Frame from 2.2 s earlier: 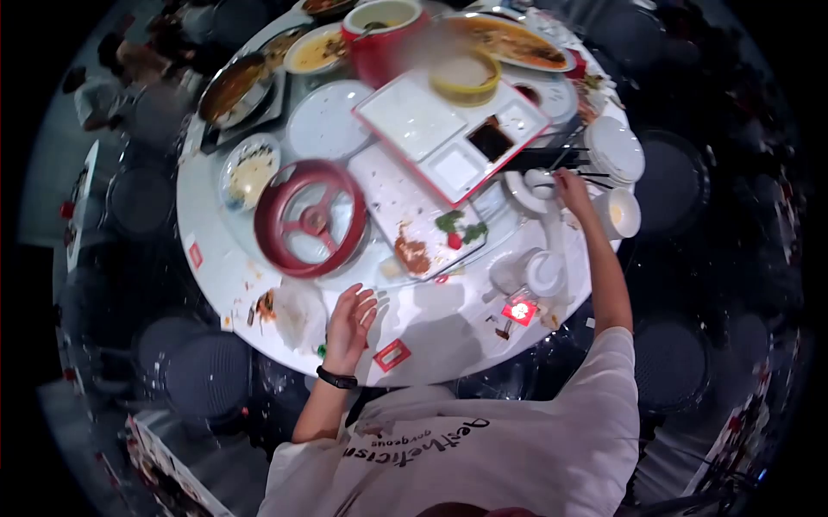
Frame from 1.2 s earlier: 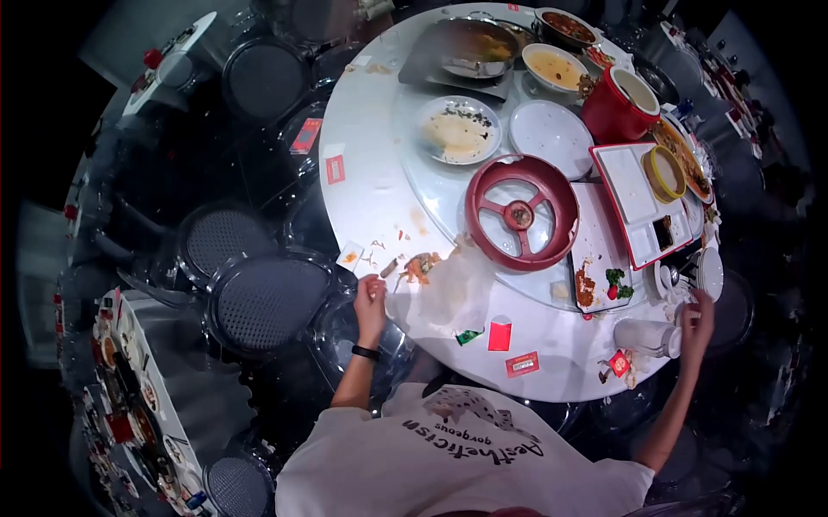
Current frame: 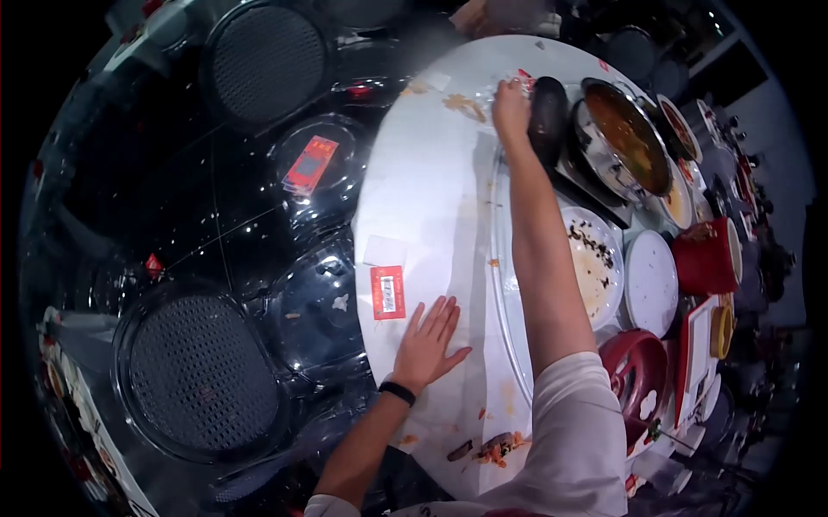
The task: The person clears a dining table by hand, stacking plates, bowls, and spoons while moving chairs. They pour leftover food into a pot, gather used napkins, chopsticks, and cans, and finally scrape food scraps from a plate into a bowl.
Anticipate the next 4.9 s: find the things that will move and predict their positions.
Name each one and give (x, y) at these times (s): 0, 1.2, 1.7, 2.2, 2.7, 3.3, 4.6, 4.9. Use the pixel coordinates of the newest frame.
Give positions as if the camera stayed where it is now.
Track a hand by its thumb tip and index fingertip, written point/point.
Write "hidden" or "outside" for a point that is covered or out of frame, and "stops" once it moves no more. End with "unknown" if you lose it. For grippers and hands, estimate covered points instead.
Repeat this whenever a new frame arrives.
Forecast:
clear wine glass: (493, 94) outside outside hidden hidden hidden (732, 461) (747, 407)
left hand: (469, 348)/(457, 308) outside outside outside outside outside (716, 489)/(717, 486) (738, 450)/(737, 448)
right hand: (503, 88)/(506, 84) outside outside unknown

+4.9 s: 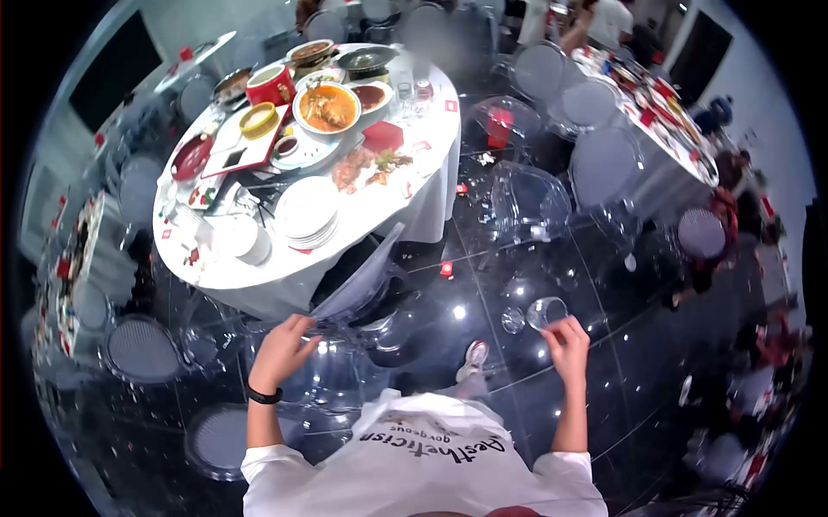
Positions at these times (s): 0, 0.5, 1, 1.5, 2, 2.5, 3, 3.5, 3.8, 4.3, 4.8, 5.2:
clear wine glass: (538, 314) (466, 116) (438, 104) stops
long metal ladle: hidden hidden hidden hidden (250, 94) (242, 94) (217, 121) (249, 213) (254, 202) (240, 193) (236, 204) (255, 200)
left hand: (321, 340)/(314, 327) (362, 233)/(349, 229) (367, 132)/(358, 129) (292, 81)/(286, 79) (238, 87)/(238, 81) (239, 87)/(238, 87) (232, 104)/(238, 112) (268, 195)/(265, 198) (278, 183)/(274, 186) (260, 170)/(254, 170) (254, 183)/(248, 183) (272, 184)/(266, 185)
right hand: (546, 333)/(551, 331) (474, 110)/(475, 108) (438, 87)/(439, 85) (442, 75)/(435, 68) (459, 95)/(459, 92) (500, 136)/(498, 135) (499, 144)/(497, 144) (489, 134)/(487, 134) (490, 138)/(490, 138) (311, 174)/(310, 177) (312, 160)/(316, 159) (275, 175)/(281, 175)

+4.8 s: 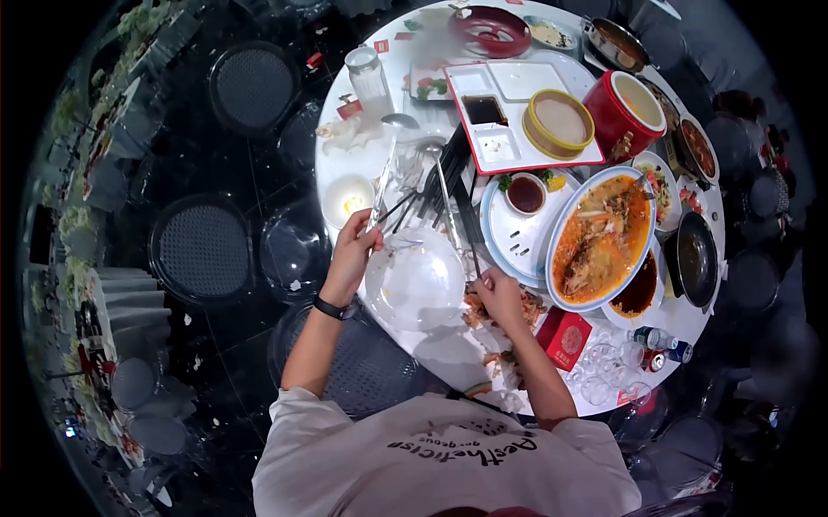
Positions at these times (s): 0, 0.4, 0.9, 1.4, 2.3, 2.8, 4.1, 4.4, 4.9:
long metal ladle: (387, 171) (425, 181) (429, 182) (429, 182) hidden hidden hidden hidden hidden
left hand: (378, 229)/(381, 213) (421, 229)/(421, 215) (438, 239)/(433, 216) (306, 465)/(296, 447) (150, 352)/(152, 343) (145, 295)/(150, 302) (215, 67)/(215, 70) outside outside
right hand: (478, 282)/(485, 284) (450, 217)/(459, 220) (536, 333)/(535, 328) (514, 430)/(513, 423) (146, 328)/(146, 323) (113, 215)/(114, 213) (234, 7)/(235, 7) outside outside

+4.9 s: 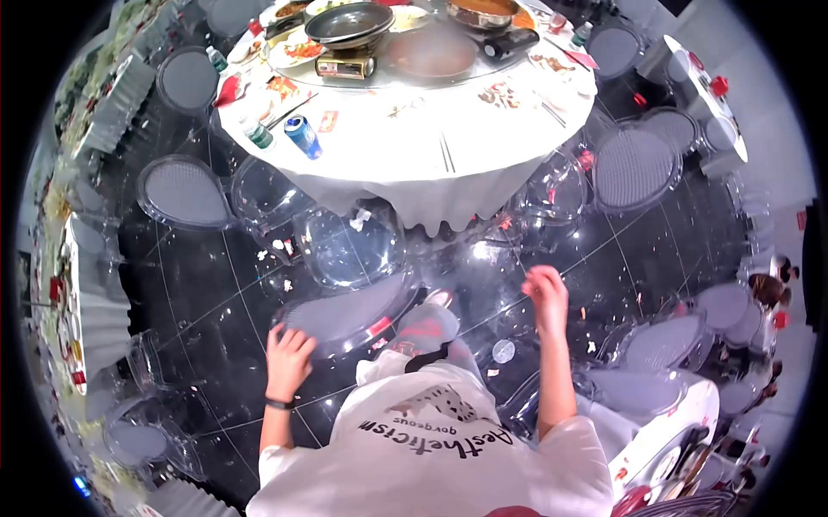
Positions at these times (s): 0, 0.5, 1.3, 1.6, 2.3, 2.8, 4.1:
pair of black chopsticks: (446, 153) (440, 138) (528, 96) (517, 65) (485, 62) (497, 59) (498, 80)
white ceramic spoon: hidden hidden (435, 123) (439, 118) (430, 128) (451, 129) (418, 132)
white ceramic spoon: hidden hidden (459, 129) (459, 129) (459, 129) (454, 126) (423, 133)
left hand: (308, 366)/(301, 343) (380, 148)/(382, 150) (454, 157)/(453, 165) (454, 113)/(447, 109) (434, 117)/(432, 118) (460, 119)/(464, 118) (434, 126)/(437, 131)
right hand: (536, 278)/(534, 272) (441, 143)/(445, 136) (528, 107)/(532, 115) (524, 76)/(525, 79) (498, 69)/(501, 72) (516, 65)/(519, 63) (496, 78)/(498, 83)

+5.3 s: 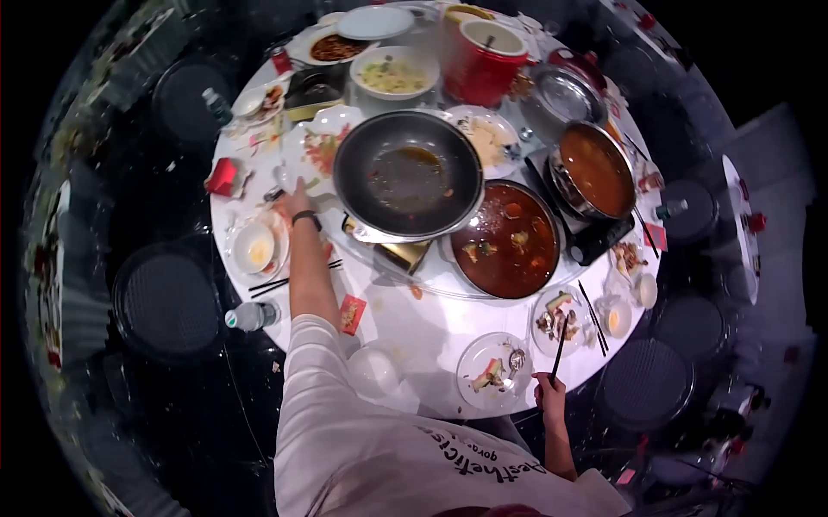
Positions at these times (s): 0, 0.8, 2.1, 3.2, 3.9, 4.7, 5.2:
pair of black chopsticks: (560, 348) (559, 355) (615, 284) (526, 281) (536, 265) (545, 354) (562, 358)
white ceramic spoon: (281, 178) (184, 167) hidden hidden hidden (414, 467) (434, 416)
white ceramic spoon: (285, 176) (189, 162) hidden hidden hidden (387, 449) (421, 394)
white scalloped serving plate: (323, 147) (262, 129) (546, 213) (547, 221) (541, 233) (465, 387) (489, 376)
left hand: (299, 179)/(298, 186) (221, 176)/(223, 178) (546, 214)/(535, 210) (540, 230)/(530, 226) (536, 254)/(529, 246) (440, 445)/(442, 447) (458, 412)/(459, 410)
right hand: (542, 375)/(534, 379) (547, 354)/(544, 358) (613, 307)/(610, 295) (526, 318)/(527, 297) (536, 311)/(542, 282) (541, 374)/(545, 372) (549, 380)/(556, 378)

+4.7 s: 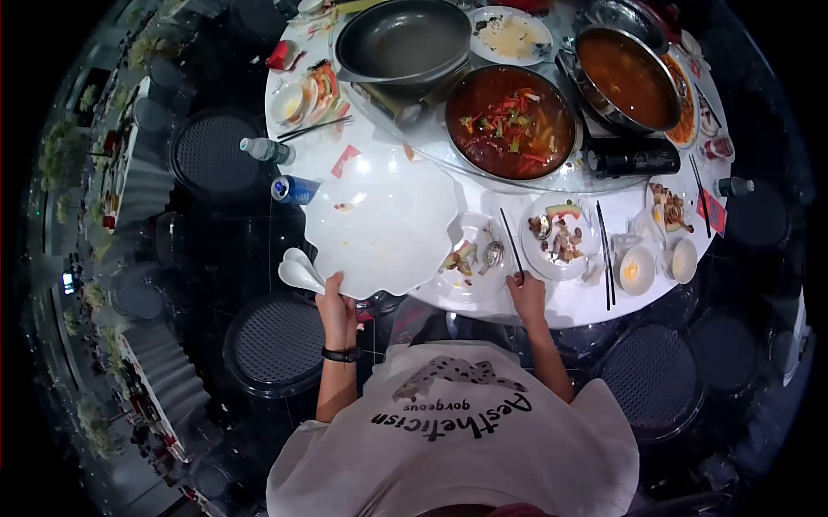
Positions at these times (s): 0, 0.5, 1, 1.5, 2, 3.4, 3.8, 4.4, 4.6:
pair of black chopsticks: (512, 244) (536, 264) (537, 271) (597, 282) (597, 274) (421, 181) (420, 175) (421, 163) (433, 224)
pair of black chopsticks: (605, 256) (605, 256) (605, 256) (605, 256) (614, 263) (425, 196) (427, 201) (418, 176) (441, 224)
white ceramic spoon: (298, 273) (364, 269) (370, 237) (418, 229) (428, 203) stops
white ceramic spoon: (303, 265) (370, 259) (376, 231) (431, 230) (427, 233) hidden hidden hidden (439, 212)
white scalloped serving plate: (383, 220) (442, 243) (430, 215) stops
small round white plate with scraps: (471, 255) (471, 255) (471, 255) (471, 255) (471, 255) (493, 281) (492, 282) (496, 287) (503, 295)
left hand: (339, 271)/(341, 276) (396, 271)/(401, 271) (384, 243)/(392, 253) (426, 230)/(420, 248) (411, 254)/(400, 245) (422, 220)/(402, 199) (428, 168)/(414, 162) (424, 167)/(426, 153) (437, 228)/(441, 208)
right hand: (510, 277)/(518, 279) (523, 295)/(532, 296) (521, 299)/(531, 301) (579, 306)/(589, 302) (599, 296)/(608, 300) (517, 302)/(526, 303) (516, 307)/(522, 311) (521, 313)/(523, 311) (529, 321)/(533, 319)

